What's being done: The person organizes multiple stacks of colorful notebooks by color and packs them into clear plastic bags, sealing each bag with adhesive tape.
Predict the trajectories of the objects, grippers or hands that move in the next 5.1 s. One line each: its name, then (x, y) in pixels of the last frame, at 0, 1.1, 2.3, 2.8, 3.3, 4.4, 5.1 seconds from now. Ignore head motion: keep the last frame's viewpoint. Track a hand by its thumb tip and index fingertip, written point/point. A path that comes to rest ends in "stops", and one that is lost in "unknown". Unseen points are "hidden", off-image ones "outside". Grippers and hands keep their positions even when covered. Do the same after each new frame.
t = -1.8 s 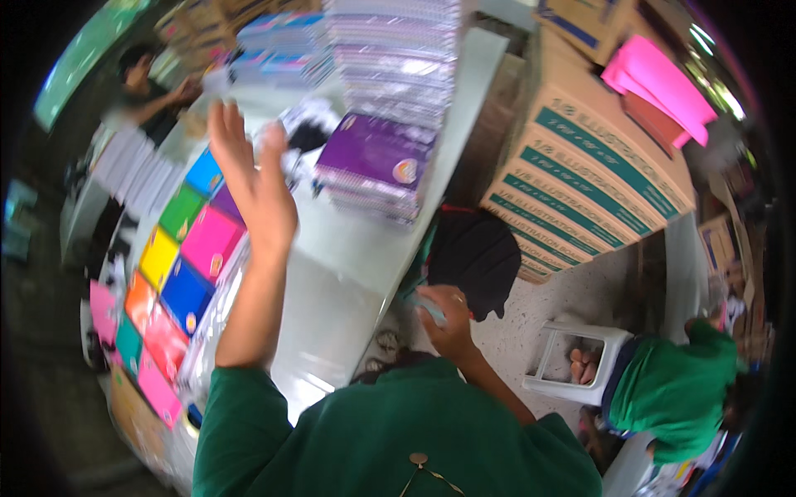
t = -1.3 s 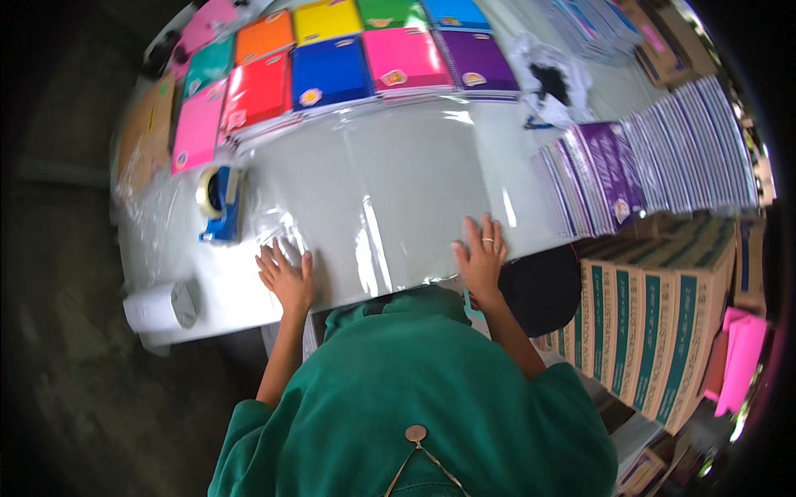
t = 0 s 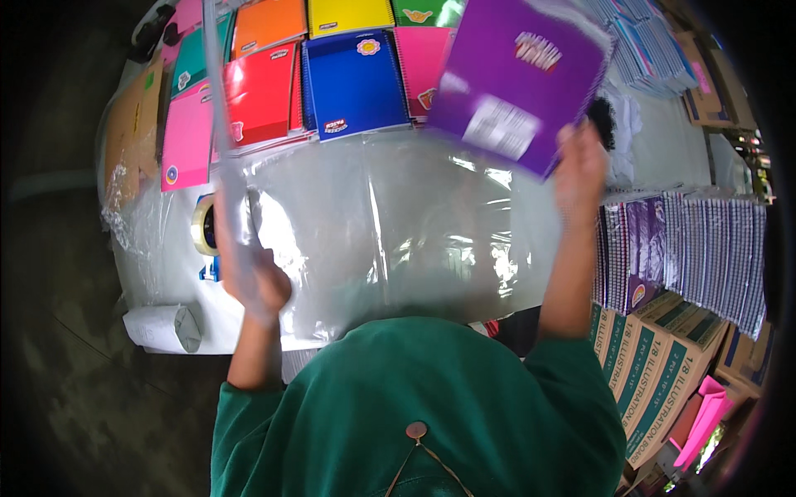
dark blue spiral notebook: (231, 174) (334, 239) hidden hidden hidden hidden hidden
hot pink spiral notebook: (422, 68) (419, 198) hidden (382, 163) stops
red spiral notebook: (261, 94) (202, 174) (320, 225) (320, 225) (320, 225) (320, 225) hidden
light pink spiral notebook: (188, 137) (188, 137) (371, 229) (387, 249) (387, 249) (387, 249) hidden
teal spiral notebook: (193, 58) (193, 58) (193, 58) (204, 54) (210, 195) (315, 244) hidden
yellow spiral notebook: (350, 15) (350, 15) (350, 15) (341, 6) outside (366, 219) hidden
orange spiral notebook: (269, 24) (269, 24) (269, 24) (269, 24) (269, 24) outside (327, 268)
green spiral notebook: (427, 11) (427, 11) (427, 11) (427, 11) hidden outside (406, 221)
left hand: (252, 231)/(240, 207) (250, 256)/(240, 238) (317, 230)/(327, 208) (198, 72)/(166, 72) (253, 188)/(259, 183) (254, 38)/(261, 33) (332, 151)/(303, 116)
right hand: (558, 128)/(550, 123) (427, 145)/(409, 122) (503, 159)/(498, 124) (348, 23)/outside outside outside (485, 41)/(471, 20)

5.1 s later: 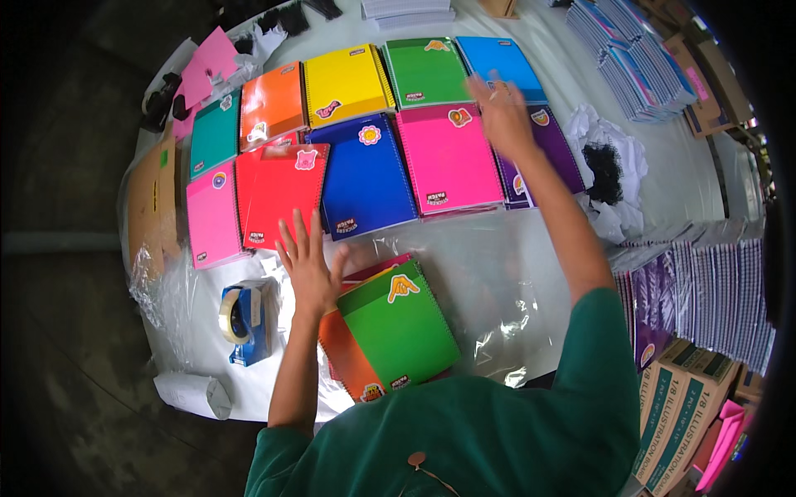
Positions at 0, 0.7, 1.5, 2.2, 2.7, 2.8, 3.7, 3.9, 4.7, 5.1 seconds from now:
light blue spiral notebook: (502, 65) (339, 309) (376, 392) (407, 397) (418, 382) (424, 382) (388, 313) (387, 320) (386, 327) (386, 327)
clear plastic wrapping sheet: (485, 304) (485, 304) (485, 304) (485, 304) (485, 304) (485, 304) (485, 304) (485, 304) (441, 322) (443, 324)
left hand: (343, 248)/(313, 216) (305, 325)/(290, 310) (326, 410)/(302, 349) (373, 434)/(344, 351) (400, 387)/(376, 353) (394, 368)/(380, 341) (372, 334)/(363, 336) (351, 329)/(329, 312) (306, 320)/(292, 312) (296, 314)/(282, 309)
right hand: (480, 113)/(464, 91) (449, 277)/(465, 226) (414, 421)/(434, 361) (438, 437)/(452, 350) (432, 395)/(441, 336) (438, 364)/(439, 330) (407, 326)/(425, 322) (427, 308)/(446, 290) (497, 296)/(506, 282) (503, 290)/(510, 279)

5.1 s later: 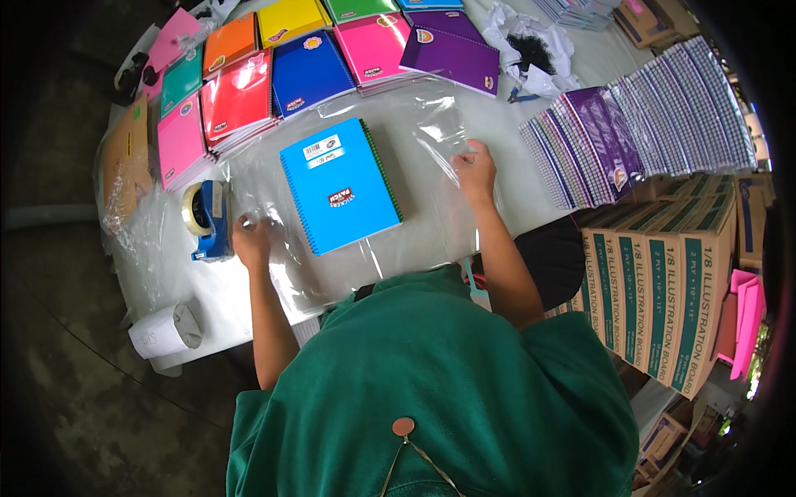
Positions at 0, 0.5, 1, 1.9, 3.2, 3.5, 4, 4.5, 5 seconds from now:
clear plastic wrapping sheet: (404, 205) (379, 210) (380, 201) (345, 197) (354, 195) (351, 195) (349, 199) (342, 193) (344, 199)
left hand: (259, 216)/(247, 216) (246, 213)/(246, 219) (253, 207)/(249, 206) (353, 207)/(349, 193) (333, 133)/(313, 124) (252, 89)/(244, 94) (334, 100)/(319, 93) (316, 185)/(301, 161) (353, 214)/(326, 180)
right hand: (455, 156)/(460, 147) (464, 155)/(464, 156) (463, 153)/(465, 154) (350, 190)/(345, 193) (331, 204)/(342, 205) (332, 203)/(343, 205) (333, 201)/(345, 204) (337, 193)/(341, 201) (336, 202)/(348, 207)

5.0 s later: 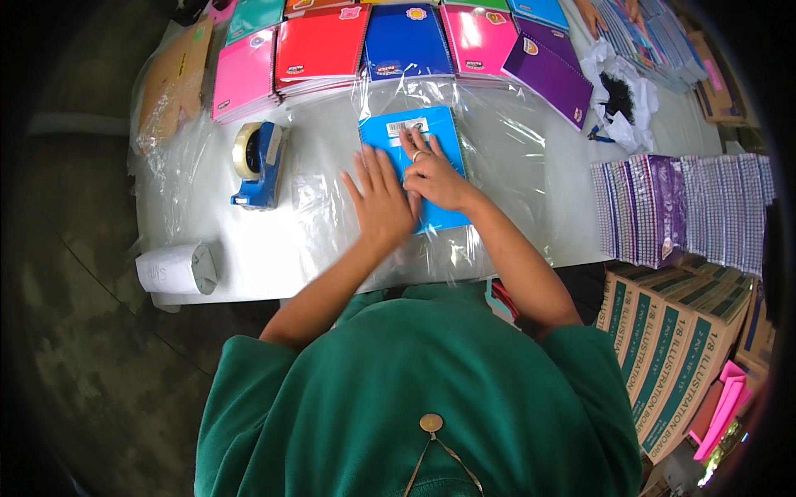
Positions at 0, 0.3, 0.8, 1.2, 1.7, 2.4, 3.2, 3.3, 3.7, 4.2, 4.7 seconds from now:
light blue spiral notebook: (414, 171) (414, 171) (414, 171) (414, 171) (414, 171) (414, 171) (415, 204) (419, 213) (427, 211) (419, 187) (419, 189)
clear plastic wrapping sheet: (419, 186) (421, 189) (425, 192) (419, 191) (422, 190) (420, 193) (412, 119) (413, 131) (428, 176) (419, 157) (421, 158)
clear plastic scrap: hidden hidden (431, 87) (175, 134) hidden hidden hidden hidden hidden hidden hidden
left hand: (416, 201)/(398, 159) (416, 247)/(418, 217) (428, 82)/(412, 68) (203, 128)/(201, 133) (233, 205)/(248, 201) (353, 171)/(332, 160) (354, 172)/(344, 150) (351, 202)/(337, 148) (281, 173)/(290, 105) (391, 208)/(331, 152) (423, 208)/(413, 175)
right hand: (404, 185)/(413, 193) (415, 194)/(406, 199) (421, 193)/(412, 191) (413, 194)/(390, 145) (418, 195)/(395, 136) (408, 191)/(395, 124) (447, 182)/(465, 137) (449, 214)/(473, 141) (565, 135)/(548, 88) (430, 167)/(497, 117) (449, 155)/(493, 122)

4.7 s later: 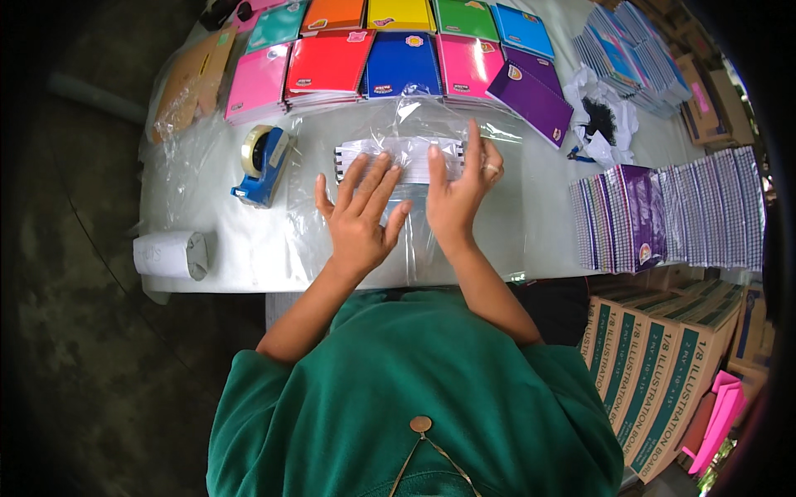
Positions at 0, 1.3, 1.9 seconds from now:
light blue spiral notebook: (400, 183) (397, 179) (391, 164)
clear plastic wrapping sheet: (404, 155) (402, 153) (398, 139)
left hand: (403, 200)/(396, 170) (336, 189)/(336, 179) (232, 198)/(245, 203)
right hand: (429, 155)/(470, 127) (410, 175)/(406, 180) (410, 158)/(403, 166)

